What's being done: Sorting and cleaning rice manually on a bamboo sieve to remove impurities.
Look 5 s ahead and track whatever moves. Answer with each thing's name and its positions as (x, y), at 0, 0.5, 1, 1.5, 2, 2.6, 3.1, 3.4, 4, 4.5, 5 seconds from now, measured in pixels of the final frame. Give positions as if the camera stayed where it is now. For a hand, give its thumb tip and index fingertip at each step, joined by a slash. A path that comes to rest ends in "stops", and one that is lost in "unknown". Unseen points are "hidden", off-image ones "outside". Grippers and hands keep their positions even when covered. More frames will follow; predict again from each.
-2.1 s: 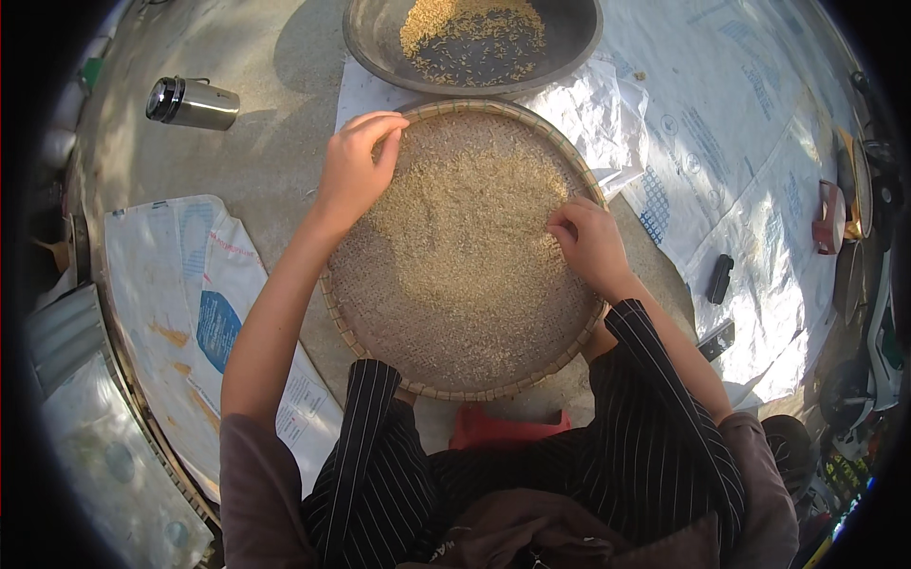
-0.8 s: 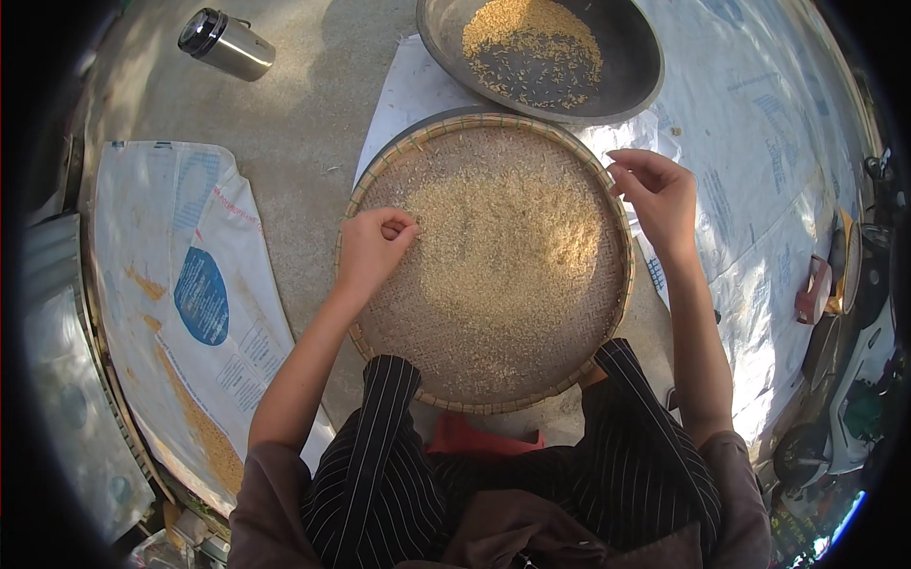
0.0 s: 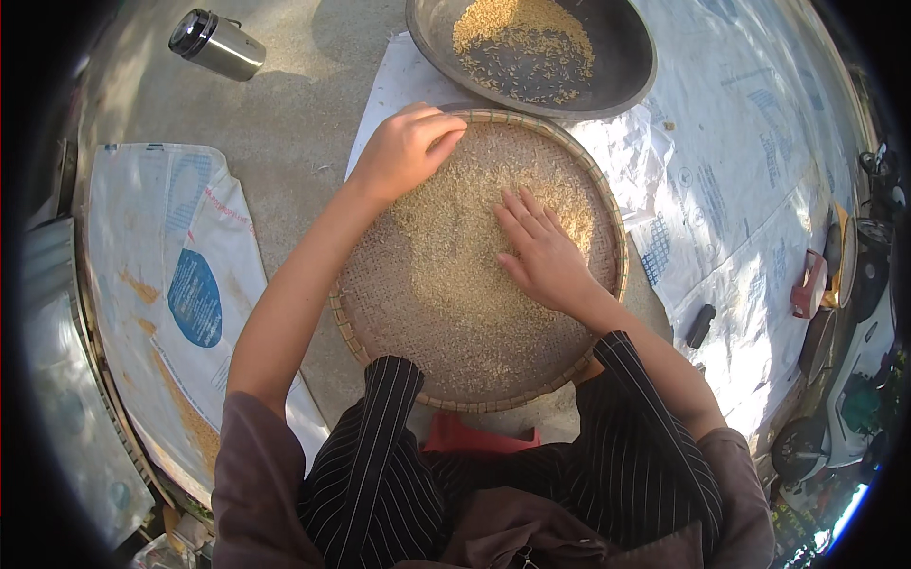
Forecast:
pile of pale rice grains: (491, 239) (495, 241) (495, 243) (495, 243) (495, 243) (495, 243) (495, 243) (495, 243) (495, 243) (510, 244) (505, 241)
left hand: (459, 138)/(460, 124) (462, 190)/(462, 177) (456, 192)/(452, 184) (472, 100)/(476, 72) (488, 181)/(491, 168) (528, 178)/(525, 169) (502, 169)/(497, 162) (502, 163)/(495, 159) (546, 88)/(531, 49) (567, 236)/(583, 180) (543, 328)/(573, 291)
right hand: (505, 254)/(504, 206) (519, 257)/(511, 223) (478, 190)/(479, 187) (470, 176)/(475, 173) (535, 126)/(533, 113) (554, 170)/(549, 170) (533, 176)/(533, 166) (532, 173)/(536, 171) (561, 151)/(564, 150) (628, 124)/(621, 107) (596, 207)/(594, 194)

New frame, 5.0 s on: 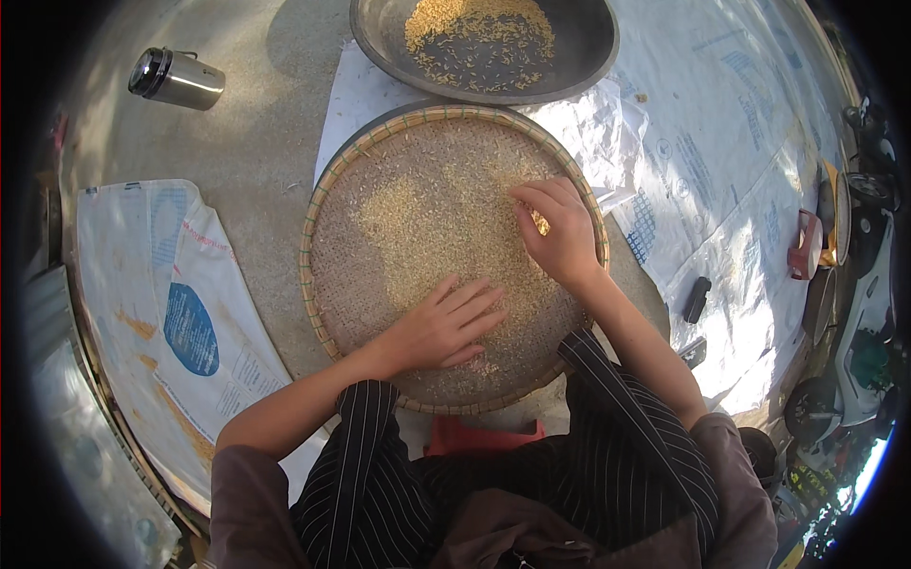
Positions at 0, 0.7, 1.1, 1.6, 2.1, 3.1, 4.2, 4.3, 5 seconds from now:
left hand: (477, 349)/(505, 308) (451, 214)/(456, 205) (461, 222)/(455, 215) (473, 79)/(467, 71) (456, 134)/(459, 122) (455, 83)/(450, 68) (465, 115)/(459, 97) (459, 95)/(453, 72) (498, 156)/(496, 149)
right hand: (519, 209)/(514, 196) (478, 226)/(483, 222) (501, 193)/(503, 189) (529, 98)/(518, 84) (500, 246)/(500, 242) (491, 156)/(488, 156) (523, 94)/(508, 82) (510, 118)/(493, 109) (513, 151)/(512, 151)

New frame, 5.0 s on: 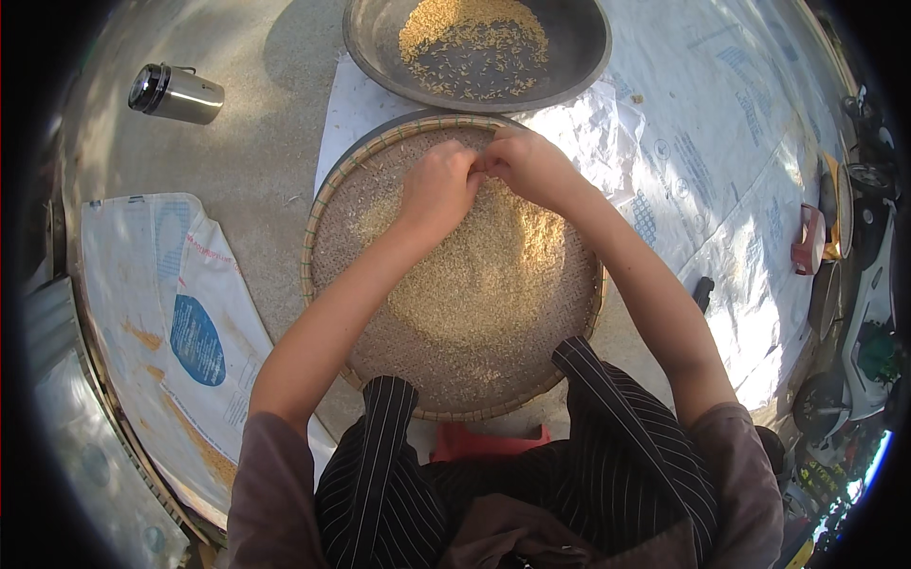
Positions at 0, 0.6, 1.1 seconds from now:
left hand: (476, 176)/(474, 169) (485, 170)/(482, 167) (469, 94)/(468, 57)
right hand: (490, 170)/(490, 170) (530, 70)/(530, 44) (498, 196)/(495, 191)

